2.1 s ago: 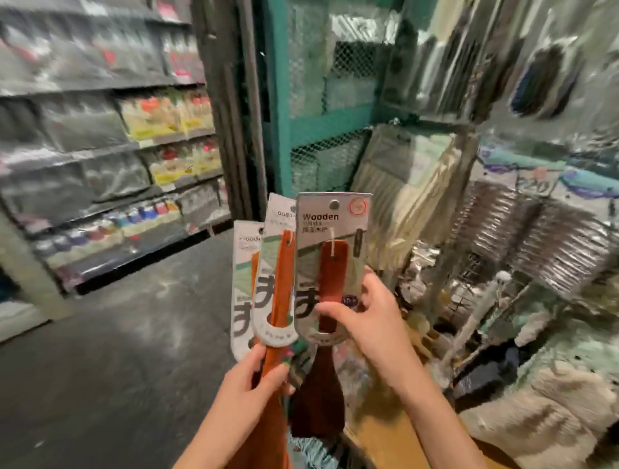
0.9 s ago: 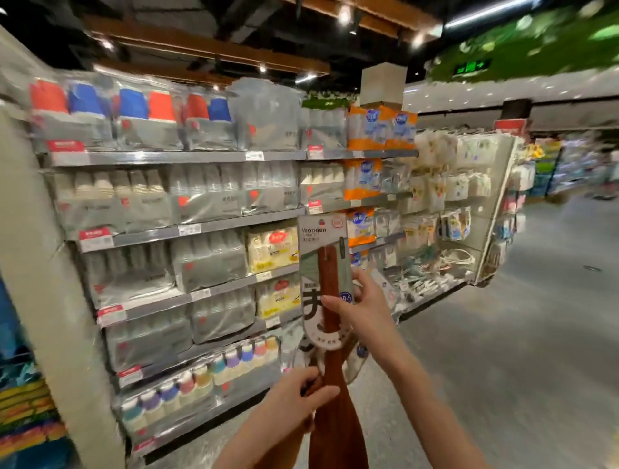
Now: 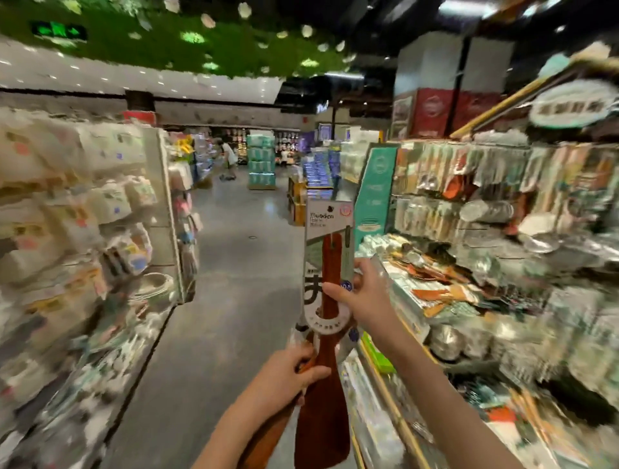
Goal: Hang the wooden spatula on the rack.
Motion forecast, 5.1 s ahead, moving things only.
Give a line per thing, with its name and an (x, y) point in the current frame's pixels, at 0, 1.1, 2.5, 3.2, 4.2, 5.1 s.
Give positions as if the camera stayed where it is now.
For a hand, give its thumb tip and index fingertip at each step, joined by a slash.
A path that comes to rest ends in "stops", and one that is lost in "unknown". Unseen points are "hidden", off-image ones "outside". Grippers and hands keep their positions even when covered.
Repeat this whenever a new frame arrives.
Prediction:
dark wooden spatula with card label: (327, 348) (431, 215) (482, 193) (459, 186) hidden hidden
reddish wooden spatula with card label: (276, 421) (419, 238) (454, 191) (457, 187) (462, 188) (487, 191)
reddish wooden spatula with card label: (261, 440) (407, 233) (442, 183) (448, 181) (439, 180) (446, 182)
left hand: (330, 366)/(325, 368) (430, 220)/(428, 224) (448, 186)/(451, 188) (455, 186)/(455, 189) (446, 177)/(440, 162) (452, 180)/(443, 164)
right hand: (321, 283)/(336, 262) (439, 191)/(450, 183) (495, 173)/(509, 156) (477, 160)/(483, 155) (481, 165)/(488, 150) (503, 168)/(516, 155)

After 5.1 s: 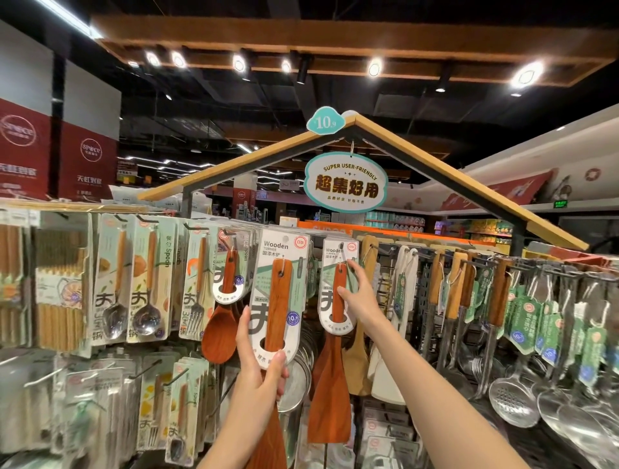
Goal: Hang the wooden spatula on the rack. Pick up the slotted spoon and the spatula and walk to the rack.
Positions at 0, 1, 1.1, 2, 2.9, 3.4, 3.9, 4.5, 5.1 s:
reddish wooden spatula with card label: (335, 343) (339, 404) (339, 404) hidden hidden hidden hidden hidden hidden
reddish wooden spatula with card label: (272, 366) (326, 365) (326, 362) (328, 343) (335, 331) stops
left hand: (281, 349)/(247, 308) (336, 346)/(307, 304) (336, 342)/(307, 301) (302, 367)/(304, 340) outside/(281, 452) outside outside outside outside
right hand: (340, 288)/(347, 260) (334, 278)/(343, 247) (335, 273)/(343, 244) (339, 271)/(343, 246) (343, 447)/(348, 411) outside outside outside outside

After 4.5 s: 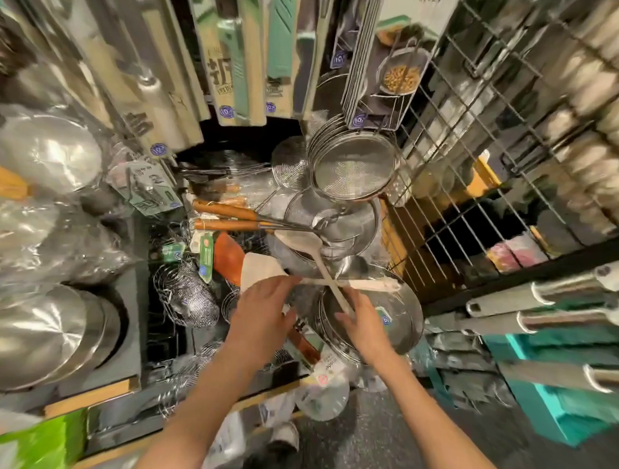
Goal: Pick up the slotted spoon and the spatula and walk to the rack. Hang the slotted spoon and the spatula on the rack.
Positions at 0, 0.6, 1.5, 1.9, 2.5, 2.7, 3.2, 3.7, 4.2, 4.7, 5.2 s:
white silicone spatula: (324, 271) (302, 273) (207, 284) (194, 302) (164, 264) (107, 238) outside hidden hidden hidden hidden
metal turner with dark wooden handle: (271, 226) (271, 226) (275, 221) (280, 233) (293, 207) (263, 161) outside hidden hidden hidden hidden
left hand: (297, 305)/(301, 270) (313, 288)/(324, 273) (211, 285)/(216, 293) (194, 294)/(197, 306) (155, 250)/(161, 276) (71, 228)/(92, 234) unknown
right hand: (335, 314)/(341, 287) (332, 307)/(336, 288) (252, 215)/(246, 213) (253, 230)/(236, 216) (228, 186)/(199, 155) (193, 131)/(177, 78) unknown

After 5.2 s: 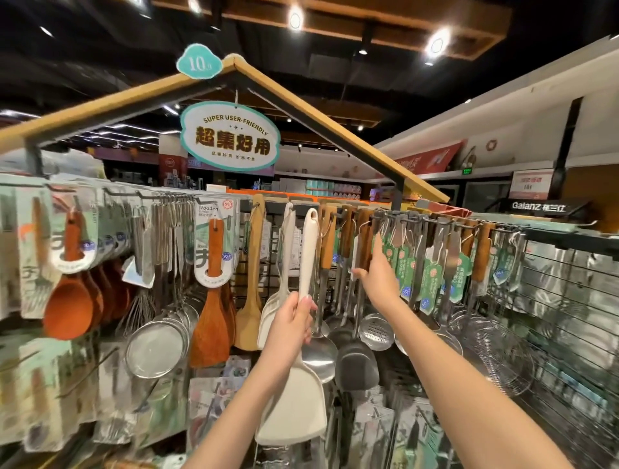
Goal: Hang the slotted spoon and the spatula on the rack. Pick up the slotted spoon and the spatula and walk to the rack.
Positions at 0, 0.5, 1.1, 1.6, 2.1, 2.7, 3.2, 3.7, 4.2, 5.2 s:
white silicone spatula: (301, 329) (289, 317) (292, 311) (289, 314) (290, 291) (283, 308) stops
left hand: (308, 296)/(317, 309) (291, 287)/(301, 301) (292, 273)/(301, 277) (298, 282)/(304, 289) (271, 319)/(278, 294) (271, 356)/(272, 328) outside outside outside outside
right hand: (354, 268)/(378, 233) (286, 243)/(307, 204) (281, 252)/(293, 204) (284, 253)/(293, 211) (286, 246)/(293, 212) (289, 295)/(292, 270) outside/(387, 459) outside outside outside

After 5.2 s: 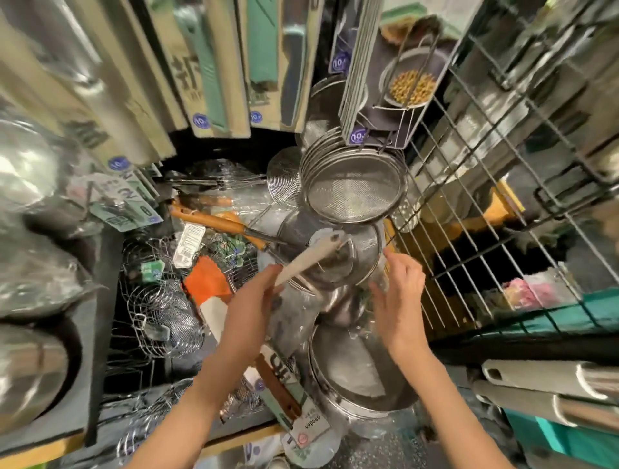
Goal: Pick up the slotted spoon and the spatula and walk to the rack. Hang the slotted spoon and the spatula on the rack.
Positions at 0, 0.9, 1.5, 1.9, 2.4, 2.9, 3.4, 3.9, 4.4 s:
white silicone spatula: (271, 285) (191, 303) (169, 316) outside hidden hidden hidden hidden hidden
steel ladle with light wooden handle: (290, 271) (288, 266) (292, 262) (133, 99) hidden hidden hidden hidden hidden
left hand: (276, 278)/(284, 268) (190, 274)/(199, 275) (157, 285)/(167, 295) unknown
right hand: (374, 282)/(382, 252) (283, 269)/(281, 266) (281, 267)/(261, 262) (52, 92)/outside unknown

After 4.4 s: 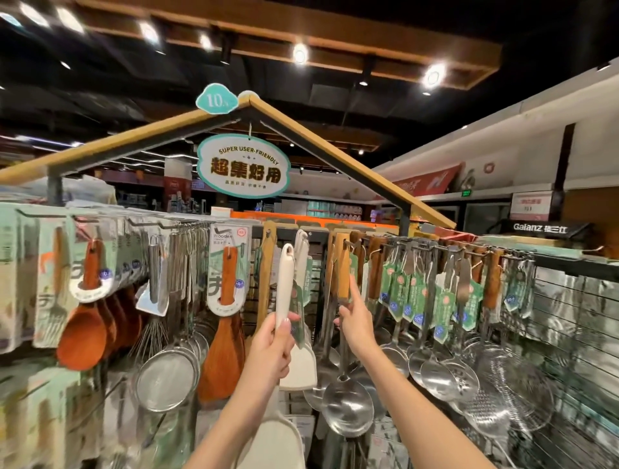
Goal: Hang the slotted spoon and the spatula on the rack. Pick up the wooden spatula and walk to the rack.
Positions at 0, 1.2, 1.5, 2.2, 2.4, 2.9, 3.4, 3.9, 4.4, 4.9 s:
white silicone spatula: (279, 358) (301, 342) (298, 328) (306, 321) (299, 322) (286, 365) stops
steel ladle with light wooden handle: (344, 334) (325, 333) stops
left hand: (288, 316)/(301, 319) (311, 293)/(313, 294) (301, 312)/(297, 294) (279, 340)/(280, 324) (270, 357)/(266, 334) outside/(230, 428) outside outside outside outside
right hand: (345, 308)/(351, 271) (299, 270)/(312, 233) (300, 266)/(310, 235) (303, 274)/(307, 241) (296, 294)/(302, 271) (262, 465)/(278, 418) outside outside outside outside

